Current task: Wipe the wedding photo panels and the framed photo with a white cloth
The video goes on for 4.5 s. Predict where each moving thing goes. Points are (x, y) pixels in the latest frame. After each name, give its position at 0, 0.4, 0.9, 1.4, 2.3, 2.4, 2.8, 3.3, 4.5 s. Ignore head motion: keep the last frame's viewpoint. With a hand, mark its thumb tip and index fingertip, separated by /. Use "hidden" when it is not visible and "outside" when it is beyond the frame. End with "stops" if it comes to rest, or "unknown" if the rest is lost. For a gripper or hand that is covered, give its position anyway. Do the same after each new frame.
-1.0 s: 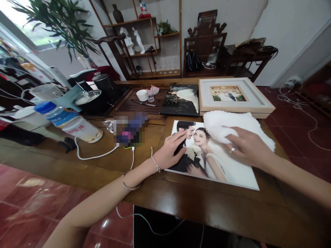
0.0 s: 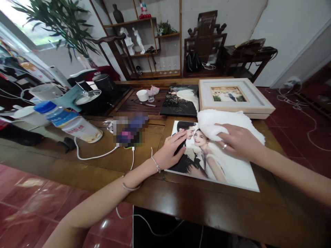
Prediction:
white cloth: (228, 126) (233, 180) (224, 134) (229, 151) (213, 142) (208, 156) (231, 149) (201, 124) (249, 176)
left hand: (184, 148)/(192, 134) (185, 148)/(192, 135) (185, 148)/(192, 135) (185, 148)/(193, 135) (183, 143)/(188, 127) (183, 144)/(188, 128) (189, 150)/(193, 135) (193, 163)/(195, 138) (191, 154)/(193, 134)
right hand: (218, 140)/(219, 140) (226, 202)/(232, 210) (215, 149)/(216, 148) (218, 173)/(219, 172) (209, 167)/(207, 164) (209, 184)/(208, 182) (229, 166)/(227, 166) (195, 129)/(199, 135) (253, 208)/(261, 217)

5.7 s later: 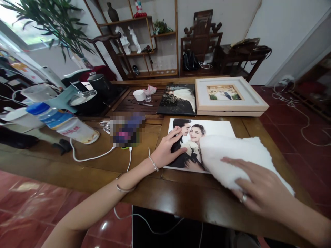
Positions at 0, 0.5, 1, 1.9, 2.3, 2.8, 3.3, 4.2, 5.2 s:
white cloth: (242, 164) (230, 123) (244, 175) (232, 163) (225, 137) (229, 126) (229, 166) (226, 161) (224, 145)
white wedding portrait panel with yellow stand: (202, 143) (204, 146) (202, 144) (201, 137) (201, 150) (205, 146) (202, 137) (200, 134) (187, 146)
left hand: (187, 149)/(187, 132) (186, 149)/(188, 132) (186, 150)/(187, 132) (185, 148)/(186, 130) (184, 148)/(186, 131) (185, 147)/(185, 132) (182, 145)/(186, 132) (181, 143)/(186, 131) (178, 143)/(185, 131)
right hand: (234, 184)/(236, 188) (232, 137)/(232, 137) (249, 201)/(257, 208) (228, 187)/(236, 193) (221, 154)/(223, 155) (220, 136)/(221, 136) (224, 193)/(234, 197) (225, 180)/(229, 184) (215, 168)/(215, 167)

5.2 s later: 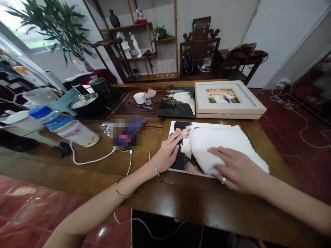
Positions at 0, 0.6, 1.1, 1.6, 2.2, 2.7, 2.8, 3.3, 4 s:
white cloth: (223, 148) (216, 132) (222, 159) (222, 138) (207, 147) (217, 135) (218, 132) (200, 125) (226, 174)
white wedding portrait panel with yellow stand: (187, 149) (205, 152) (203, 154) (202, 156) (221, 131) (203, 156) (204, 151) (205, 151) (203, 141)
right hand: (215, 171)/(216, 170) (211, 146)/(209, 146) (210, 186)/(209, 182) (213, 154)/(213, 152) (203, 175)/(198, 173) unknown

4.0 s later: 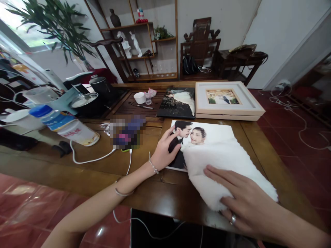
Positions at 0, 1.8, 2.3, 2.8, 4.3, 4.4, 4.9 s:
white cloth: (225, 174) (278, 48) (264, 95) (256, 123) hidden (272, 111) (227, 134)
white wedding portrait panel with yellow stand: (203, 141) (238, 114) (217, 124) (206, 146) (204, 152) stops
left hand: (179, 144)/(182, 132) (187, 151)/(188, 144) (173, 132)/(176, 130) (173, 132)/(174, 133) (183, 150)/(184, 137) (181, 148)/(183, 136) (179, 146)/(184, 135)
right hand: (223, 199)/(225, 203) (272, 100)/(268, 89) unknown

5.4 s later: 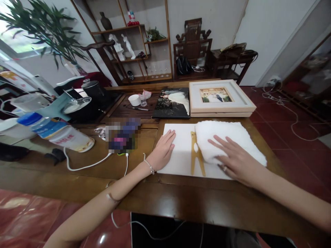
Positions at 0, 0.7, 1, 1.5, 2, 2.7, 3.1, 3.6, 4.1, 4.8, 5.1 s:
white cloth: (227, 141) (219, 127) (227, 157) (218, 131) (227, 156) (214, 171) (213, 135) (212, 166) (210, 155) (204, 142) (207, 170)
white wedding portrait panel with yellow stand: (197, 149) (197, 149) (197, 149) (198, 145) (189, 151) (196, 138) (201, 155) (199, 153) (198, 150) stops
right hand: (223, 161)/(215, 160) (215, 141)/(209, 139) (219, 179)/(214, 179) (213, 144)/(206, 141) (216, 175)/(208, 170) (207, 196)/(212, 199) (207, 153)/(199, 149) (205, 195)/(195, 185) (197, 180)/(191, 172) (198, 166)/(190, 161) (199, 199)/(197, 196)

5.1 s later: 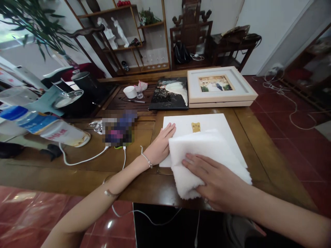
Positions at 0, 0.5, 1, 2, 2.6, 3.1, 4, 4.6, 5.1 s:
white cloth: (206, 160) (200, 133) (206, 139) (224, 113) (229, 133) (232, 137) (231, 124) (225, 122) (237, 153)
left hand: (172, 141)/(179, 128) (174, 137)/(174, 121) (178, 143)/(181, 131) stops
right hand: (197, 188)/(195, 185) (194, 158)/(185, 152) (216, 152)/(216, 158) (224, 124)/(220, 127) (231, 152)/(223, 153) (235, 156)/(218, 157) (229, 141)/(215, 140) (228, 138)/(215, 139) (230, 172)/(229, 182)

